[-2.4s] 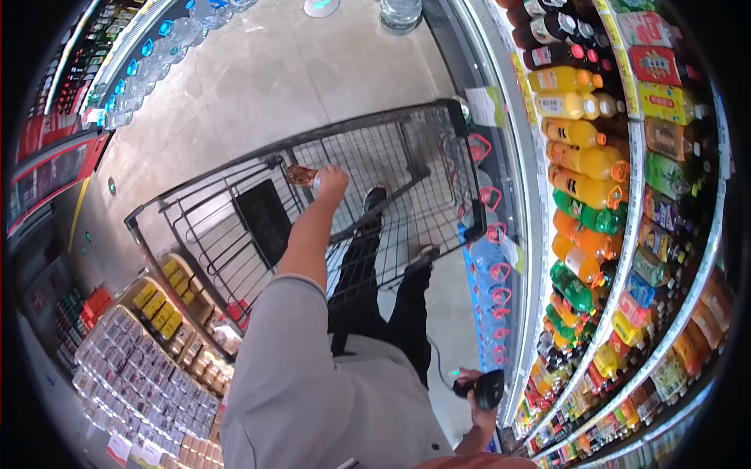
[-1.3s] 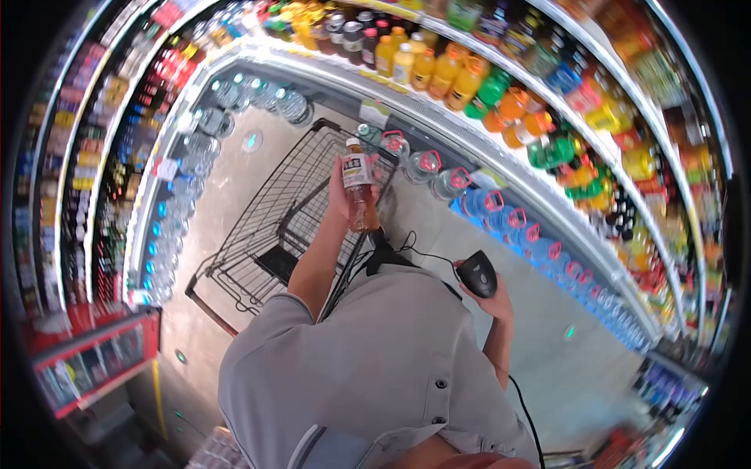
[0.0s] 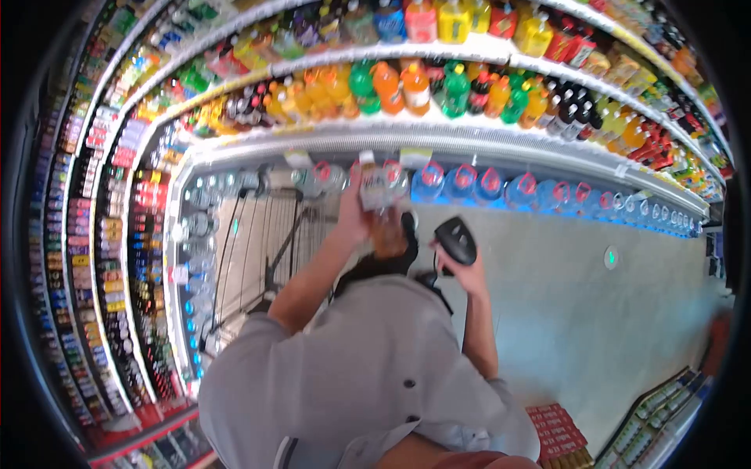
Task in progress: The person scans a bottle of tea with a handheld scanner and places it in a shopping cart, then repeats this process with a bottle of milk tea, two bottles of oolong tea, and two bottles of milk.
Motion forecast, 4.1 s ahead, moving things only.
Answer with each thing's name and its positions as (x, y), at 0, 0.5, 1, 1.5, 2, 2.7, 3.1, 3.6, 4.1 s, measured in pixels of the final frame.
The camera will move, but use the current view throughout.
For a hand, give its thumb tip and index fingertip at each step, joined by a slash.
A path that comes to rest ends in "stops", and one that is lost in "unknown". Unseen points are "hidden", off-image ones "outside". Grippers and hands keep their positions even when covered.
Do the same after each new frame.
brown oolong tea bottle with white label: (379, 205) (420, 128) (464, 69) outside stops
black handheld barcode scanner: (456, 242) (469, 171) (498, 122) (535, 115) (535, 121) (528, 138) (526, 138) (469, 162) (426, 233)
left hand: (357, 170)/(386, 176) (396, 102)/(417, 105) (475, 69)/(468, 53) outside outside outside (419, 169)/(415, 162) (413, 262)/(413, 267) (403, 281)/(405, 281)
right hand: (439, 251)/(439, 242) (447, 174)/(454, 166) (477, 121)/(484, 120) (517, 117)/(523, 115) (518, 122)/(523, 122) (513, 140)/(517, 137) (514, 144)/(514, 139) (472, 178)/(466, 169) (427, 252)/(425, 240)

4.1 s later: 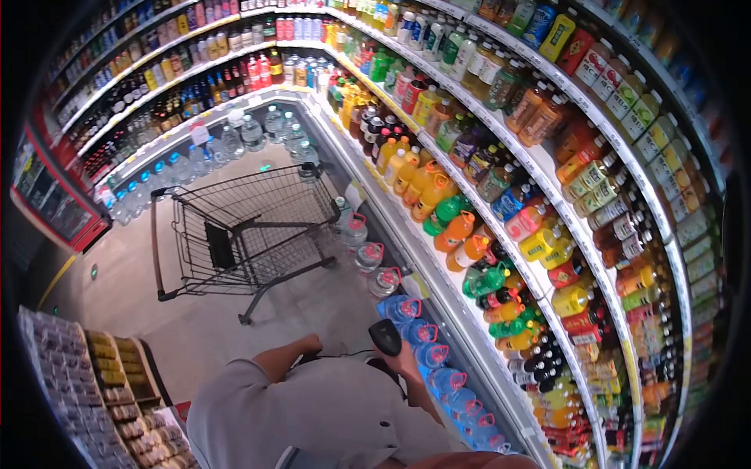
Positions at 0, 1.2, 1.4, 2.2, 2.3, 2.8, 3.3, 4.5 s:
black handheld barcode scanner: (386, 338) (320, 239) (333, 224) (339, 202) (332, 192) (315, 172) (330, 175) (407, 178)
wire shopping cart: (246, 234) (246, 234) (245, 207) (244, 167) (244, 163) (246, 149) (251, 144) (343, 86)
left hand: (324, 343)/(323, 345) (271, 255)/(260, 234) (268, 241)/(255, 217) (259, 185)/(251, 176) (259, 180)/(253, 171) (263, 169)/(256, 153) (268, 169)/(256, 151) (454, 95)/(461, 80)
right hand: (375, 348)/(380, 341) (311, 248)/(317, 247) (324, 230)/(328, 231) (326, 204)/(332, 206) (318, 193)/(325, 196) (301, 173)/(308, 176) (316, 175)/(324, 177) (398, 174)/(403, 176)

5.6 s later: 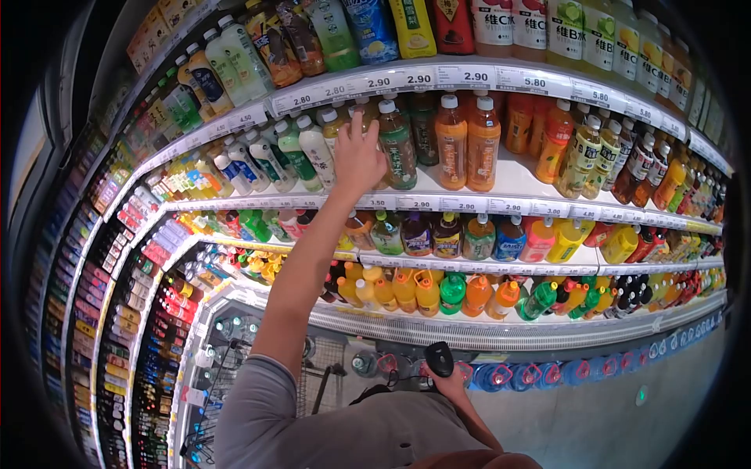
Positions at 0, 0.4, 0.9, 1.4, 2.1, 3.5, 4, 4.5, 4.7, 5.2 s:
black handheld barcode scanner: (439, 359) (444, 357) (466, 367) (466, 364) (423, 361) (380, 373) (438, 364) (468, 367) (464, 365) (441, 365)
orange-labelled tea bottle: (482, 144) (482, 144) (487, 153) (481, 158) (329, 354) (331, 334) (484, 151) stops
left hand: (373, 152)/(372, 122) (447, 158)/(446, 128) (507, 136)/(493, 100) (495, 180)/(472, 144) (308, 324)/(333, 313) (318, 330)/(316, 306) (494, 186)/(490, 142) (504, 148)/(495, 103) (506, 142)/(494, 99) (378, 323)/(374, 302)
right hand: (425, 367)/(429, 364) (430, 365)/(434, 364) (451, 372)/(456, 367) (451, 368)/(455, 366) (411, 368)/(413, 365) (367, 383)/(374, 375) (423, 373)/(426, 370) (453, 373)/(458, 370) (451, 371)/(454, 371) (429, 372)/(433, 366)

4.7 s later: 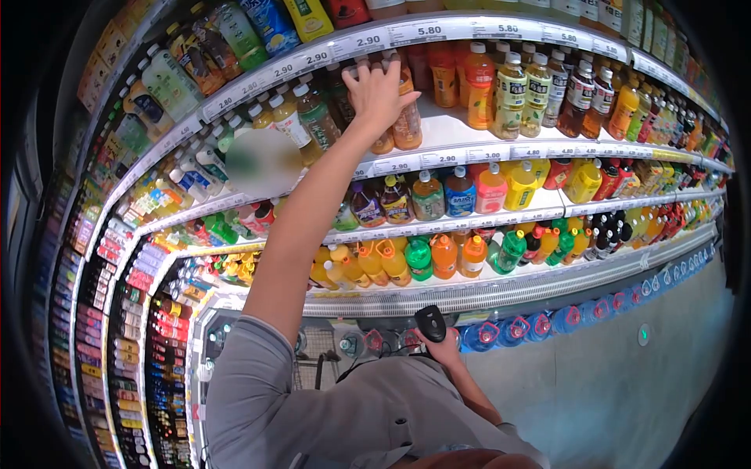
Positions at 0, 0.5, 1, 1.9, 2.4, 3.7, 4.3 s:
black handheld barcode scanner: (431, 324) (410, 328) (354, 334) (245, 383) (221, 356) (193, 331) (205, 316)
wire shopping cart: (310, 373) (310, 373) (249, 411) (219, 414) (211, 400) (194, 377) (179, 352)
left hand: (417, 95)/(395, 57) (339, 296)/(330, 275) (283, 417)/(264, 412) (249, 402)/(251, 407) (230, 391)/(235, 400) (203, 377)/(209, 389) (196, 347)/(195, 347)
right hand: (417, 332)/(421, 331) (399, 337)/(402, 330) (352, 348)/(354, 340) (244, 394)/(247, 385) (222, 366)/(224, 360) (190, 341)/(194, 337) (203, 328)/(207, 321)

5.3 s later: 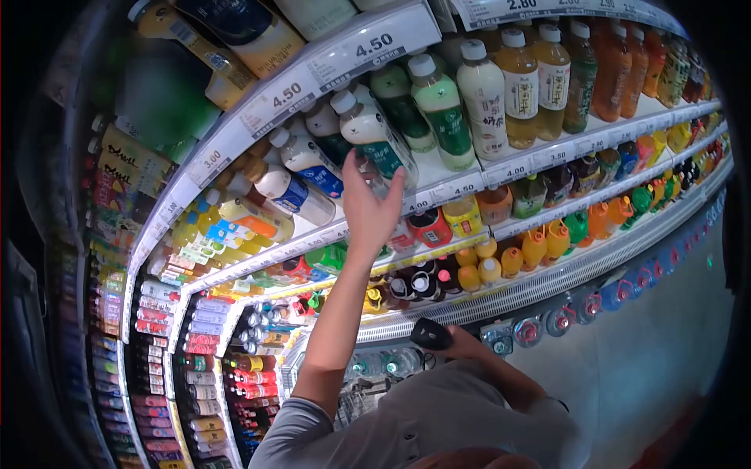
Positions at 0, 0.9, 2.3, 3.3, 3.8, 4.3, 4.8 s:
black handheld barcode scanner: (431, 335) (446, 327) (448, 327) (440, 339) (368, 390) (312, 462) (333, 451)
white milk tea bottle with teal label: (374, 143) (375, 142) (374, 139) (300, 308) (285, 441) outside (324, 454)
left hand: (399, 173)/(355, 153) (407, 168)/(367, 162) (406, 172)/(372, 167) (317, 337)/(329, 301) (283, 440)/(301, 422) outside/(320, 468) (342, 454)/(339, 457)
right hand: (426, 355)/(425, 343) (440, 344)/(438, 331) (441, 343)/(444, 332) (430, 354)/(433, 341) (372, 406)/(375, 393) outside/(315, 460) (339, 461)/(338, 455)

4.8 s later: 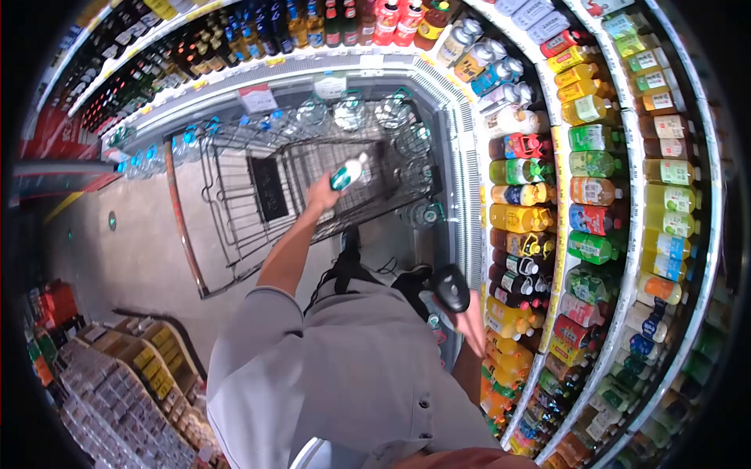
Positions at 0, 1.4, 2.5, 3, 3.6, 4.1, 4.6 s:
black handheld barcode scanner: (451, 288) (495, 321) (525, 352) (519, 345) (502, 325) (474, 305) (425, 274)
wire shopping cart: (293, 193) (356, 177) (292, 193) stops
white milk tea bottle with teal label: (347, 174) (311, 168) stops
white milk tea bottle with blue label: (644, 344) (644, 344) (649, 343) (633, 355) (582, 294) (451, 246) (351, 236)
left hand: (345, 193)/(331, 183) (403, 205)/(402, 205) (638, 375)/(652, 374) (628, 382)/(643, 386) (625, 316)/(633, 288) (464, 229)/(489, 214) (332, 212)/(359, 200)
right hand: (435, 299)/(441, 293) (482, 333)/(487, 321) (514, 362)/(522, 349) (507, 357)/(517, 343) (493, 336)/(497, 324) (462, 318)/(466, 308) (421, 295)/(422, 278)

